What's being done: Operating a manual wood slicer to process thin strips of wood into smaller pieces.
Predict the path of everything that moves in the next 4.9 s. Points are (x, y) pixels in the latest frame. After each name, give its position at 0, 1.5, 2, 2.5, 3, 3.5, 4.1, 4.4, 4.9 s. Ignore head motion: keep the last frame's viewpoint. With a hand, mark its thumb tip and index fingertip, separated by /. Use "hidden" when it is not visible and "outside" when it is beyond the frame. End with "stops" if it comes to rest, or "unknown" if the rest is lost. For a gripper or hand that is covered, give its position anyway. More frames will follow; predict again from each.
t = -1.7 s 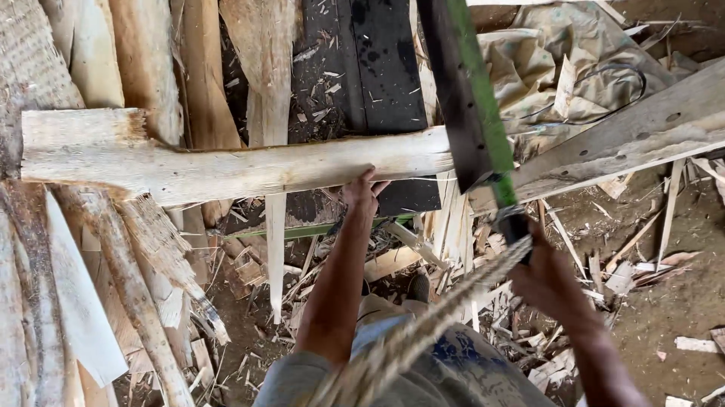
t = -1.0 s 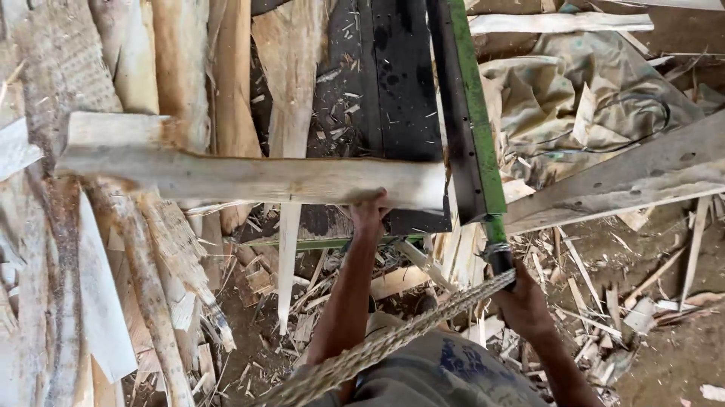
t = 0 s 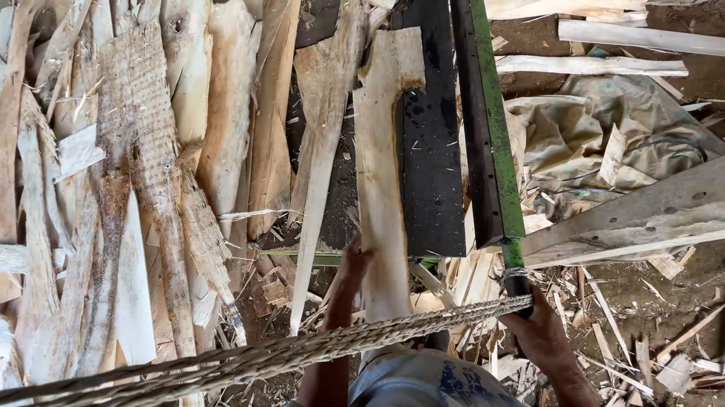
green slicer blade lever with black handle: (487, 136) (455, 138) (468, 129) (465, 139) (453, 150) (452, 160) (469, 152) (480, 154) (499, 143)
wide pale wood strip with brown edge: (381, 175) (313, 208) (340, 187) (325, 188) (337, 201) (333, 210) (361, 199) (381, 211) (390, 193)
left hand: (374, 251)/(366, 229) (324, 219)/(328, 216) (332, 197)/(336, 198) (328, 199)/(331, 199) (366, 226)/(368, 223) (323, 286)/(296, 282) (368, 289)/(354, 281) (395, 286)/(384, 275) (409, 283)/(407, 271)
right hand: (499, 313)/(517, 285) (500, 311)/(517, 282) (517, 302)/(529, 276) (492, 315)/(500, 294) (499, 321)/(511, 292) (495, 316)/(507, 293) (496, 313)/(510, 288) (497, 314)/(510, 291) (498, 314)/(517, 283)

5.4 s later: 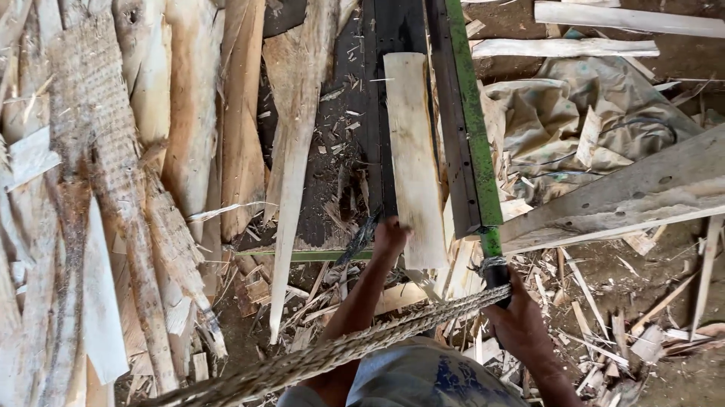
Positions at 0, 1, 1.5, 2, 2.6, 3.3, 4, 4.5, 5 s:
green slicer blade lever with black handle: (466, 130) (449, 140) (472, 127) hidden hidden (488, 113) stops
wide pale wood strip with brown edge: (415, 161) (409, 136) (384, 166) (201, 215) outside hidden hidden hidden hidden
long narrow tapered wood strip: (298, 141) (298, 141) (298, 141) (298, 141) (226, 190) (272, 164) (325, 184) (392, 172) (436, 172)
left hand: (409, 231)/(404, 232) (398, 202)/(395, 200) (380, 251)/(380, 234) (283, 295)/(272, 278) outside (210, 319)/(207, 302) (374, 237)/(371, 230) (411, 208)/(426, 208) (439, 260)/(440, 247)
right hand: (484, 304)/(502, 267) (470, 299)/(481, 274) (483, 292)/(494, 272) (406, 292)/(400, 278) (302, 330)/(301, 314) (299, 293)/(310, 284) unknown

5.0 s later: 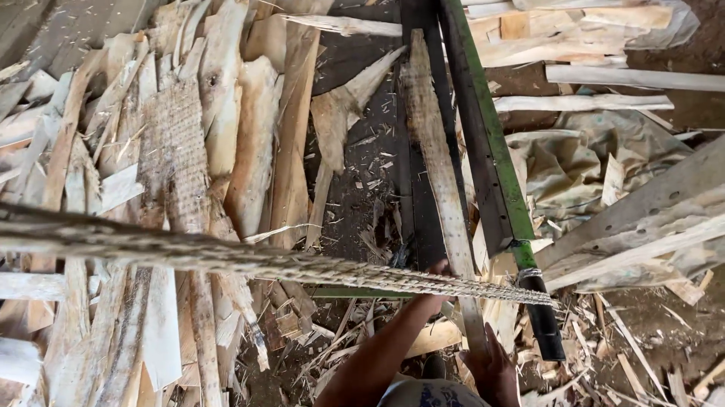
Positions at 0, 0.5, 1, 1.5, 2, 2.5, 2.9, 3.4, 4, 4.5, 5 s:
green slicer blade lever with black handle: (485, 141) (485, 141) (485, 141) (480, 148) (475, 169) (478, 178) (467, 176) (468, 158) (472, 153) (474, 150) (479, 151)
long narrow tapered wood strip: (445, 187) (443, 177) (441, 180) (437, 172) (435, 175) (440, 179) (431, 177) (416, 170) (413, 175) (426, 180) (434, 176)
left hand: (454, 275)/(455, 264) (453, 271)/(452, 274) (447, 297)/(441, 286) (445, 280)/(438, 260) (445, 265)/(442, 247) (451, 262)/(446, 247) (435, 262)/(437, 248) (427, 253)/(406, 247) (416, 268)/(427, 269) (439, 282)/(434, 270) (447, 280)/(440, 268)
right hand: (459, 355)/(489, 324) (459, 336)/(479, 310) (464, 318)/(447, 316) (531, 308)/(527, 292) (505, 329)/(517, 296) (506, 334)/(517, 309) (499, 339)/(506, 317) (500, 333)/(512, 310) (506, 329)/(521, 307) (508, 324)/(523, 303) (515, 324)/(527, 300)

